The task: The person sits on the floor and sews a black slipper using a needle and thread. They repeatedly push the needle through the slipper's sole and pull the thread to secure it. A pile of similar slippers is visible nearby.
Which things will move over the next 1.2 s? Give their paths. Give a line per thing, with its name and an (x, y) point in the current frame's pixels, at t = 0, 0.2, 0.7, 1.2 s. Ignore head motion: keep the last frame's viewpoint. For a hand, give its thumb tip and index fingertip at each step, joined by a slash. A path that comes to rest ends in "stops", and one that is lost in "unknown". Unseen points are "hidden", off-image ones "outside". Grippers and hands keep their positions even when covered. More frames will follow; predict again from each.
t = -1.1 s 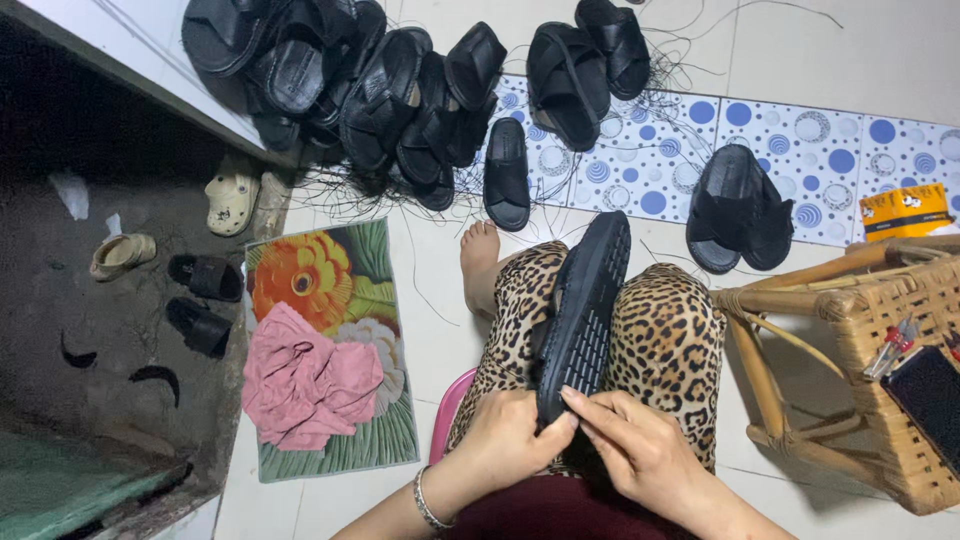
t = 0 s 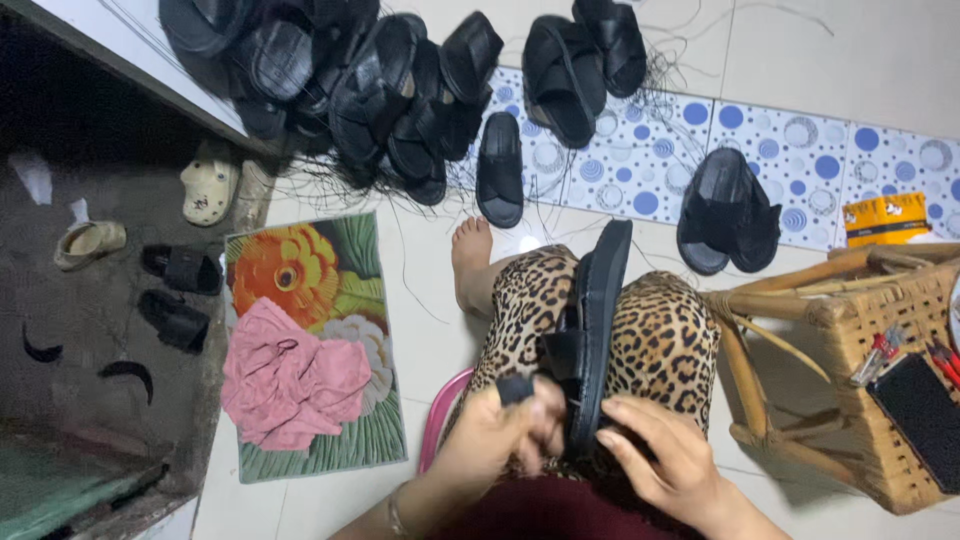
left hand: (547, 411)/(546, 425) (529, 468)/(524, 460) (565, 439)/(577, 406) (604, 460)/(574, 374)
right hand: (604, 437)/(612, 408) (602, 443)/(600, 416) (603, 441)/(599, 414) (635, 460)/(595, 420)

